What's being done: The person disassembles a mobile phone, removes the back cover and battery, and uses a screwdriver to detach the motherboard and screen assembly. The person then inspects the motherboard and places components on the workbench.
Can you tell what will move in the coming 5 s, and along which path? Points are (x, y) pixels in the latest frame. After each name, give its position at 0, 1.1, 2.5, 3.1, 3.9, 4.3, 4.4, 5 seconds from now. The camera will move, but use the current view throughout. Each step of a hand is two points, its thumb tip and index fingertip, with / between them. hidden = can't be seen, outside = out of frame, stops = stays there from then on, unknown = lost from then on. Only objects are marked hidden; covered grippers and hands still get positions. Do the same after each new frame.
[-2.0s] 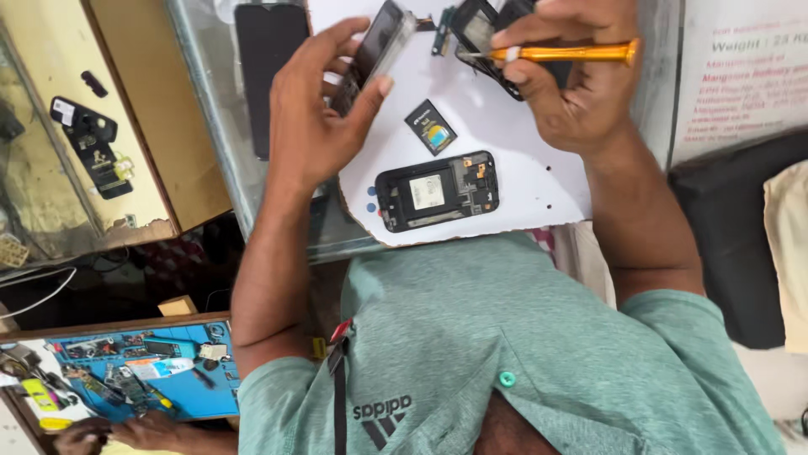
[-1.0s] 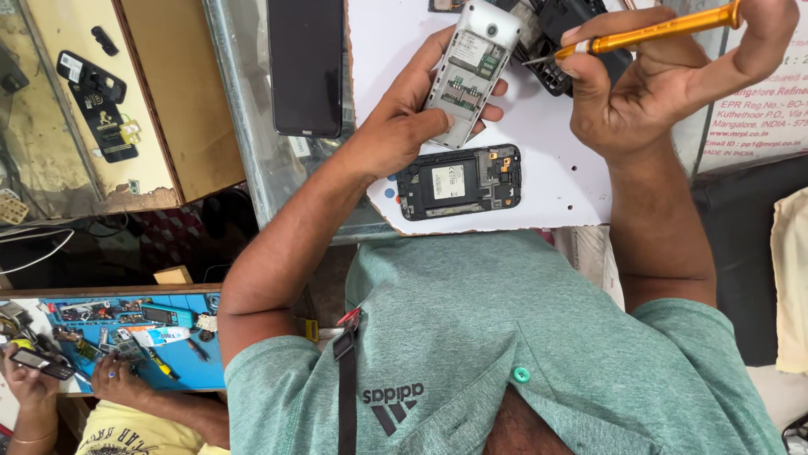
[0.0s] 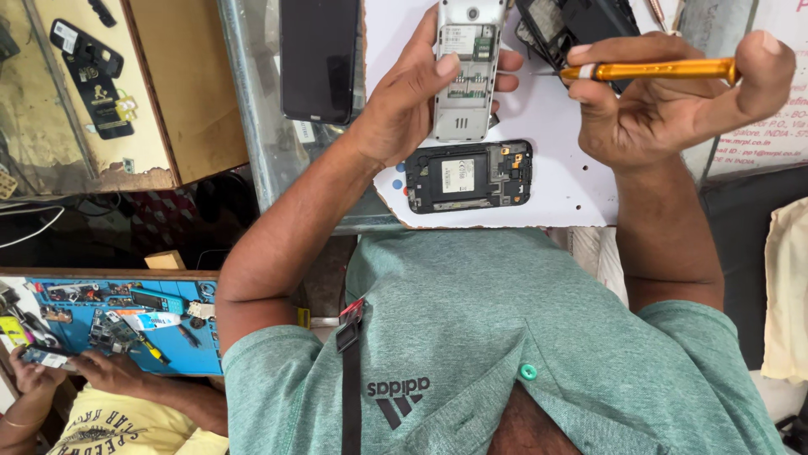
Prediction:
white feature phone body: (467, 66) (473, 76) (483, 96) (489, 98) (491, 113) (490, 115) (487, 114) (486, 109)
orange screwdriver: (641, 71) (656, 74) (647, 54) (629, 53) (607, 56) (595, 51) (598, 44) (592, 31)
left hand: (451, 66)/(469, 2) (434, 76)/(486, 14) (458, 119)/(504, 24) (468, 121)/(514, 26) (502, 115)/(522, 45) (499, 113)/(519, 45) (497, 113)/(519, 46) (490, 106)/(508, 40)
right hand: (573, 84)/(741, 55) (583, 92)/(761, 65) (583, 69)/(748, 53) (573, 70)/(715, 47) (537, 93)/(654, 41) (541, 85)/(643, 30) (542, 78)/(656, 24) (539, 85)/outside

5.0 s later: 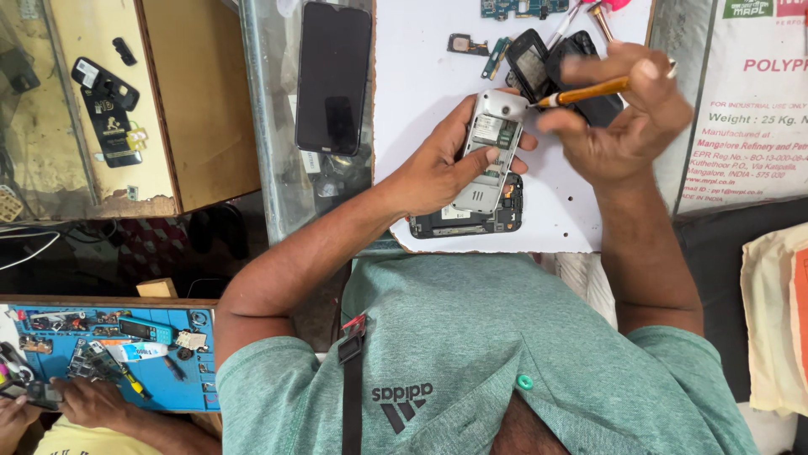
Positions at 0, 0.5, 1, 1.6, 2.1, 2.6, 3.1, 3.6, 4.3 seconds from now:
white feature phone body: (490, 150) (486, 142) (475, 152) (478, 163) (478, 163) (470, 144) stops
orange screwdriver: (583, 94) (613, 73) (604, 68) (598, 80) (637, 76) (712, 307) (592, 401) (583, 404) (567, 408)
left hand: (494, 148)/(511, 94) (512, 134)/(531, 76) (513, 136)/(534, 91) (516, 149)/(537, 102) (523, 141)/(541, 97) (509, 137)/(517, 90) (497, 145)/(508, 101) stops
right hand: (538, 133)/(628, 70) (558, 88)/(626, 58) (582, 91)/(674, 46) (571, 91)/(662, 53) (608, 86)/(711, 49) (647, 273)/(691, 246) (589, 391)/(602, 411) (602, 433)/(628, 434) (586, 442)/(637, 435)

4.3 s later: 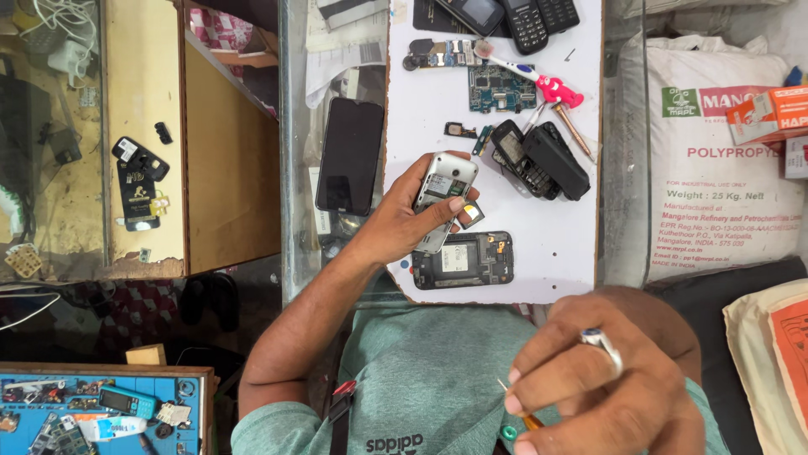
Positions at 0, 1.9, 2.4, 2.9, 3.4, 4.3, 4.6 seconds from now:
white feature phone body: (441, 201) (461, 162) (443, 168) stops
orange screwdriver: (528, 417) (625, 105) (626, 107) (620, 105) (589, 115) (544, 124) (544, 128)
phone motherboard with screen: (446, 53) hidden (434, 65) (449, 72) (491, 110) (487, 125) (486, 130)
left hand: (461, 200)/(466, 160) (454, 143)/(445, 104) (425, 64)/(416, 57) (418, 52)/(405, 61) (449, 73)/(466, 81) (463, 146)/(477, 132) (466, 151)/(470, 144)
right hand: (542, 441)/(586, 436) (596, 93)/(611, 96) (596, 94)/(610, 97) (605, 107)/(591, 96) (571, 99)/(550, 94) (525, 126)/(518, 123) (521, 130)/(516, 128)

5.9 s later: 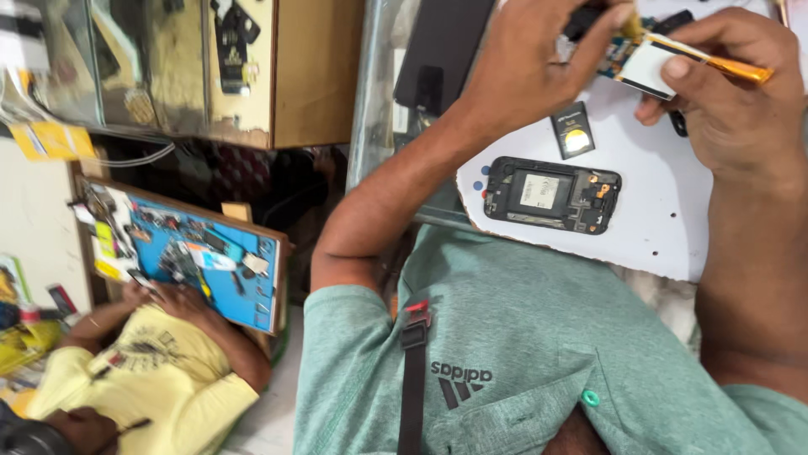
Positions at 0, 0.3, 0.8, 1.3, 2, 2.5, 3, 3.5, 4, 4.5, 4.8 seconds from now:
orange screwdriver: (713, 61) (692, 60) (720, 66) (724, 46) (712, 36) (710, 46) (715, 48) (685, 43) (703, 85) (666, 118) (641, 125)
phone motherboard with screen: (621, 59) (608, 50) (610, 59) (616, 46) (614, 53) (614, 49) (614, 32) (617, 38) (641, 39) (643, 40) (637, 49)
left hand: (622, 16)/outside outside (605, 17)/(602, 1) outside/(608, 6) (604, 42)/(605, 28) (608, 23)/(606, 24) (607, 21)/outside (609, 28)/(612, 8) (604, 35)/outside (595, 58)/(610, 19) (592, 59)/(597, 28)
right hand: (667, 61)/(664, 55) (660, 63)/(654, 54) (707, 44)/(661, 53) (696, 40)/(665, 27) (654, 56)/(679, 22) (654, 52)/(688, 14) (666, 47)/(699, 14) (654, 55)/(696, 7) (621, 102)/(691, 75) (619, 101)/(648, 109) (605, 122)/(624, 132)

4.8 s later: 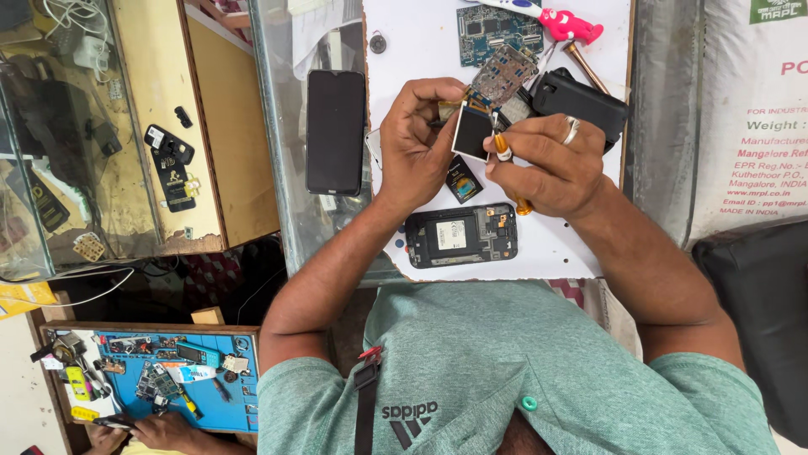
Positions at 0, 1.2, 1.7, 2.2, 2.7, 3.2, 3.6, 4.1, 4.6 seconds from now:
orange screwdriver: (506, 158) (548, 134) (519, 115) (501, 117) (553, 65) (554, 78) (549, 79) (556, 74) (551, 72)
phone motherboard with screen: (486, 102) (415, 77) (395, 44) (371, 2) (447, 72) (481, 102) (491, 92) (488, 99) (486, 107)
left hand: (463, 114)/(456, 93) (402, 89)/(371, 64) unknown
right hand: (480, 162)/(494, 167) (516, 123)/(533, 132) (497, 112)/(502, 111) (480, 121)/(486, 114) (519, 74)/(531, 52) (521, 76)/(524, 56) (521, 86)/(524, 79) (521, 82)/(527, 71) (527, 86)/(528, 73)

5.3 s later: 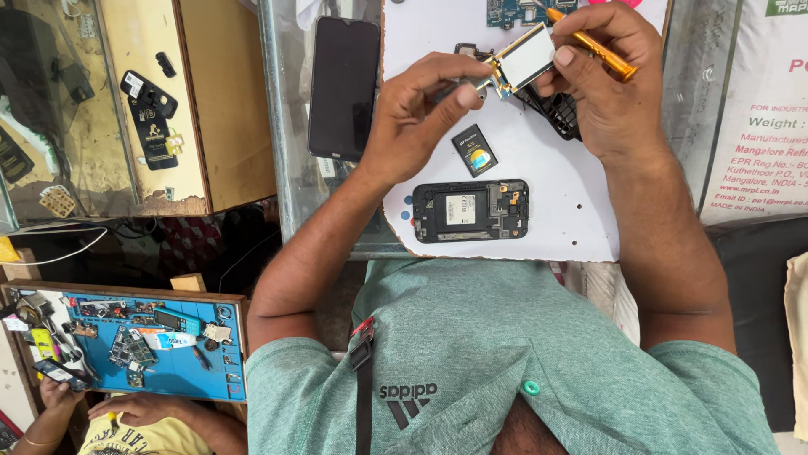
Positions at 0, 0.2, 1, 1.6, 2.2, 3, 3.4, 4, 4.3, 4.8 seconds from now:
orange screwdriver: (590, 43) (591, 42) (619, 39) (618, 41) (601, 49) (617, 43) (615, 27) (620, 23) (620, 18) (628, 9)
phone motherboard with screen: (502, 71) (500, 71) (516, 61) (513, 59) (505, 79) (515, 64) (513, 58) (517, 58) (517, 57) (523, 47)
left hand: (471, 96)/(486, 73) (487, 118)/(493, 83) (468, 103)/(457, 38) (469, 97)/(471, 60) (471, 92)/(472, 90) (471, 74)/(470, 73) (474, 85)/(474, 67) (484, 95)/(483, 88) (485, 92)/(481, 91) (487, 91)/(484, 72)
right hand: (561, 46)/(564, 38) (560, 47)/(562, 40) (586, 38)/(595, 27) (582, 41)/(595, 26) (566, 56)/(576, 40) (577, 46)/(594, 37) (584, 35)/(596, 25) (587, 31)/(599, 22) (586, 27)/(600, 18) (595, 14)/(610, 9)

